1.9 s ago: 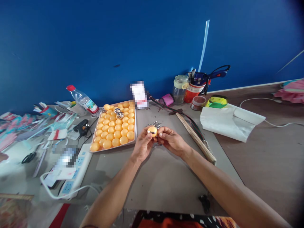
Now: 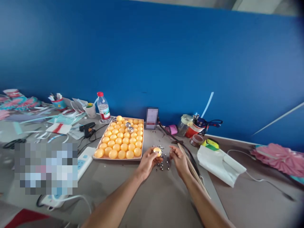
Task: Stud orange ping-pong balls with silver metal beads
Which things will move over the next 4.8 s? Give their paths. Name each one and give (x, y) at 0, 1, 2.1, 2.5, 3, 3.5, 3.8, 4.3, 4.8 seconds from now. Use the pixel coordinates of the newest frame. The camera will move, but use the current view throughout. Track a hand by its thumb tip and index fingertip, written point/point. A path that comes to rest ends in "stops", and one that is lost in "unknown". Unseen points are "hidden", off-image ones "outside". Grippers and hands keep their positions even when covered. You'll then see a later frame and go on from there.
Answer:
orange ping-pong ball with silver studs: (157, 152) (156, 153) (159, 152) (159, 152) (160, 152) (161, 152) (164, 155) stops
left hand: (159, 152)/(159, 150) (157, 150)/(159, 151) (159, 152)/(160, 151) (159, 151)/(159, 149) (159, 152)/(160, 149) (161, 154)/(162, 148) (166, 158)/(165, 152) (168, 161)/(167, 155) (167, 162)/(166, 155)
right hand: (170, 152)/(169, 147) (154, 130)/(150, 123) (172, 164)/(167, 161) (171, 165)/(168, 166) (171, 162)/(168, 164) (172, 161)/(169, 160) (172, 161)/(171, 160) (170, 161)/(169, 163) (169, 163)/(168, 164)

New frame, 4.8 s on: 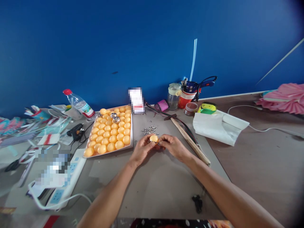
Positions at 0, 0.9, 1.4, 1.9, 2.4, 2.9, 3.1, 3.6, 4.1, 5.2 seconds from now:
orange ping-pong ball with silver studs: (153, 139) (152, 138) (151, 136) (151, 137) (154, 139) (154, 140) (154, 140) (154, 140) (151, 137) (147, 137)
left hand: (155, 143)/(155, 136) (153, 141)/(155, 136) (150, 139)/(152, 135) (150, 139)/(153, 136) (154, 142)/(156, 136) (155, 143)/(157, 137) (155, 143)/(157, 137) (153, 142)/(157, 137) (148, 138)/(152, 133) (150, 140)/(147, 131)
right hand: (159, 143)/(159, 144) (161, 139)/(161, 141) (162, 145)/(160, 147) (164, 137)/(165, 138) (160, 142)/(161, 142) (159, 142)/(161, 142) (159, 143)/(161, 142) (166, 137)/(165, 137) (171, 133)/(167, 135) (163, 143)/(162, 145)

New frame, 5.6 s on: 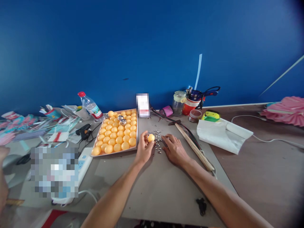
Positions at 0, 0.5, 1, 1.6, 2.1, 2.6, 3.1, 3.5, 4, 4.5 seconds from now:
left hand: (152, 141)/(148, 132) (152, 140)/(150, 134) (151, 138)/(148, 132) (149, 138)/(146, 131) (149, 137)/(147, 133) (147, 136)/(145, 131) (149, 137)/(146, 132) stops
right hand: (165, 146)/(162, 137) (168, 142)/(164, 137) (162, 142)/(164, 132) (151, 139)/(150, 129) (153, 146)/(149, 134) (149, 145)/(144, 139) (161, 138)/(157, 132) (160, 139)/(158, 131) (164, 136)/(161, 128) (154, 147)/(153, 134)

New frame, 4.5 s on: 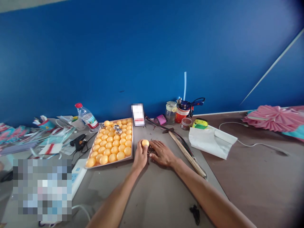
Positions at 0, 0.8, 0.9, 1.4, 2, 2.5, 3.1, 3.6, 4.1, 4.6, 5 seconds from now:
orange ping-pong ball with silver studs: (145, 144) (145, 143) (147, 145) (145, 144) (144, 143) (143, 143) (148, 146) (149, 147) stops
pile of silver metal beads: (151, 150) (153, 149) (153, 152) (153, 150) (157, 152) stops
left hand: (145, 145)/(144, 141) (145, 144)/(145, 141) (147, 145)/(148, 142) (144, 144)/(146, 141) (144, 144)/(146, 142) (144, 145)/(142, 139) (147, 147)/(148, 141) (148, 149)/(148, 141) stops
right hand: (149, 156)/(148, 143) (151, 152)/(151, 140) (150, 156)/(150, 141) (152, 155)/(150, 141) (159, 147)/(158, 149) (159, 143)/(158, 143) (154, 147)/(156, 147) (154, 148)/(155, 149) stops

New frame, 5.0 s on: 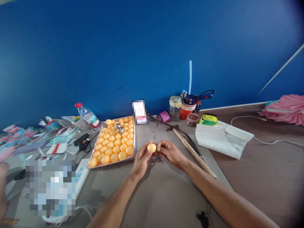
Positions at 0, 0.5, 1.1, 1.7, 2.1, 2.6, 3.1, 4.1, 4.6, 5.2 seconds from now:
right hand: (156, 149)/(159, 149) (160, 143)/(160, 145) (162, 147)/(161, 148) (160, 141)/(162, 144) (159, 146)/(158, 145) (157, 148)/(158, 148) (157, 149)/(158, 149) (158, 149)/(159, 150) (160, 142)/(161, 146) (161, 149)/(159, 151)

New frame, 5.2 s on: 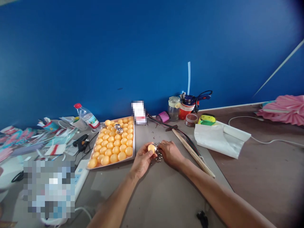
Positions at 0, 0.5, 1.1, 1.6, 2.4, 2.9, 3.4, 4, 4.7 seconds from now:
right hand: (160, 149)/(159, 151) (162, 147)/(160, 147) (158, 146)/(158, 146) (156, 150)/(157, 150) (156, 151)/(157, 151) (161, 143)/(161, 145) (160, 149)/(159, 151) (159, 143)/(162, 145) (156, 150)/(157, 150)

